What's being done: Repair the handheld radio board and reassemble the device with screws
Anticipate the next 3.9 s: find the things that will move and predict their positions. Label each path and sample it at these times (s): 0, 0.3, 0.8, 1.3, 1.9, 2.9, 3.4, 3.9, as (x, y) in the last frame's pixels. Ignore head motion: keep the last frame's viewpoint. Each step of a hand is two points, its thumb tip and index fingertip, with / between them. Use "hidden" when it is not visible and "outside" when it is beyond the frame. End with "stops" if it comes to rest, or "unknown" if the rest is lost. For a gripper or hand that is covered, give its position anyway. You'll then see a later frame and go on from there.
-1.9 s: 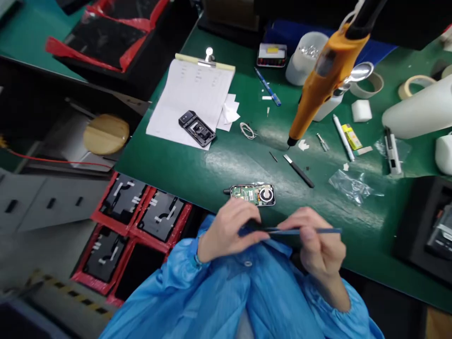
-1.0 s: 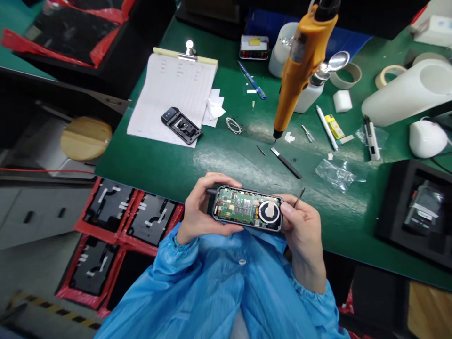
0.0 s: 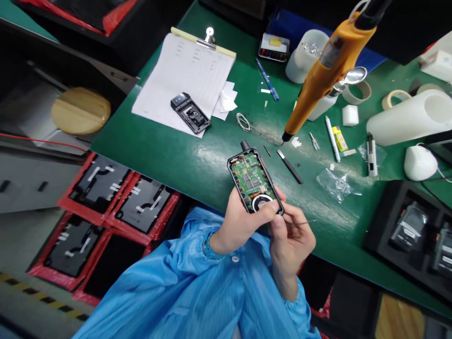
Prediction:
left hand: (290, 203)/(278, 194) (295, 212)/(281, 198) (294, 202)/(281, 198) (295, 197)/(280, 196) (294, 197)/(279, 197) (291, 197)/(278, 195) (293, 202)/(276, 191) (290, 203)/(274, 191)

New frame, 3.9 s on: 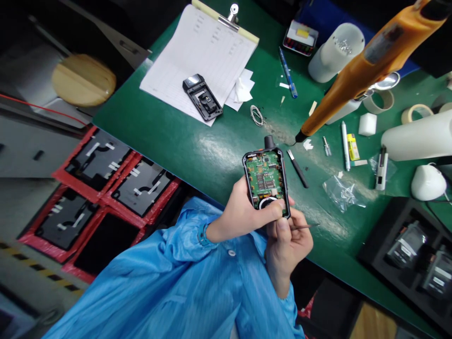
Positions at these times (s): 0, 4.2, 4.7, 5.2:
open handheld radio with green circuit board: (266, 184) (270, 196) stops
long metal tweezers: (300, 227) (323, 267) hidden hidden
left hand: (300, 208)/(283, 193) (273, 217)/(277, 190) (275, 220)/(277, 192) (273, 224)/(272, 186)
right hand: (277, 214)/(276, 207) (285, 233)/(292, 234) unknown

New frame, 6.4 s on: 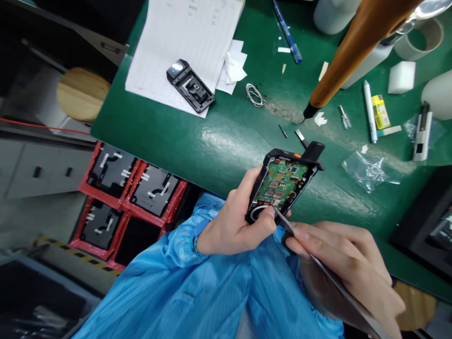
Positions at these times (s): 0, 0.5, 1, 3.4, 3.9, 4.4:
open handheld radio with green circuit board: (280, 188) (273, 181) (274, 182) (281, 188) (280, 186) (283, 187)
long metal tweezers: (326, 273) (326, 268) (324, 270) (347, 255) (336, 263) (338, 274)
left hand: (284, 215)/(283, 178) (278, 197)/(274, 178) (278, 199)/(274, 178) (281, 210)/(282, 180) (283, 212)/(283, 179) (285, 213)/(285, 180)
right hand: (297, 239)/(289, 229) (291, 229)/(286, 230) (291, 229)/(281, 229) (300, 223)/(303, 224) (297, 229)/(296, 227) (301, 237)/(297, 235)

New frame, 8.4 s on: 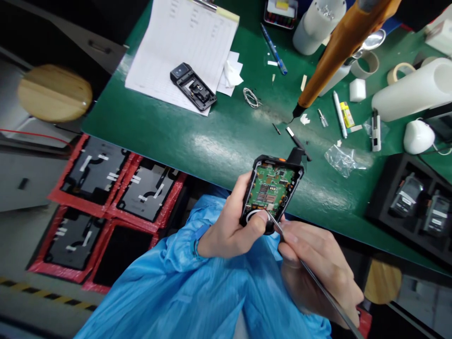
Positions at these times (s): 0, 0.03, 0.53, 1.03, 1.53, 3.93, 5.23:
open handheld radio with green circuit board: (271, 192) (271, 192) (262, 186) (261, 179) (265, 178) (220, 147) (249, 167)
long metal tweezers: (313, 275) (312, 273) (306, 259) (307, 248) (308, 238) hidden (318, 217)
left hand: (275, 215)/(272, 179) (274, 214)/(271, 178) (265, 205)/(261, 173) (267, 198)/(259, 166) (271, 193)/(265, 164) (224, 160)/(219, 136) (256, 181)/(247, 155)

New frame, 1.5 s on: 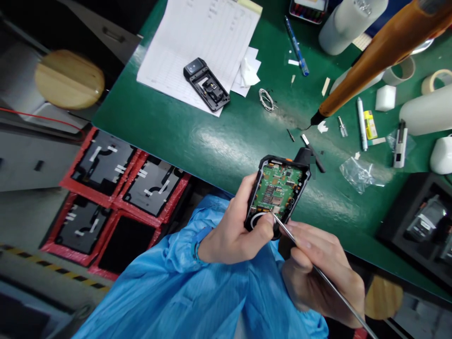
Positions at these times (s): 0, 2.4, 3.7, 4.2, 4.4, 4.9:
open handheld radio with green circuit board: (277, 195) (232, 159) (260, 184) (241, 190) (239, 188) (251, 190)
long metal tweezers: (321, 273) hidden (337, 255) (321, 264) (318, 262) (322, 259)
left hand: (282, 214)/(277, 179) (234, 174)/(231, 146) (268, 202)/(259, 168) (248, 210)/(236, 164) (248, 210)/(235, 165) (254, 211)/(248, 170)

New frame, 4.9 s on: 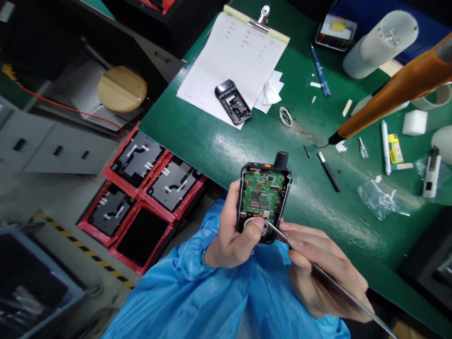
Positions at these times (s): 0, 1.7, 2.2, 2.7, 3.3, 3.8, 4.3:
long metal tweezers: (325, 274) (319, 272) (339, 278) (344, 282) (343, 279) (346, 275) (344, 271)
left hand: (265, 221)/(262, 183) (271, 219)/(262, 187) (277, 214)/(268, 190) (275, 213)/(270, 194) (278, 212)/(271, 190) (291, 227)/(273, 190) (275, 214)/(270, 187)
right hand: (289, 250)/(290, 239) (283, 246)/(286, 237) (311, 257)/(309, 239) (312, 256)/(313, 239) (314, 253)/(317, 236) (317, 251)/(327, 234) (316, 251)/(322, 233)

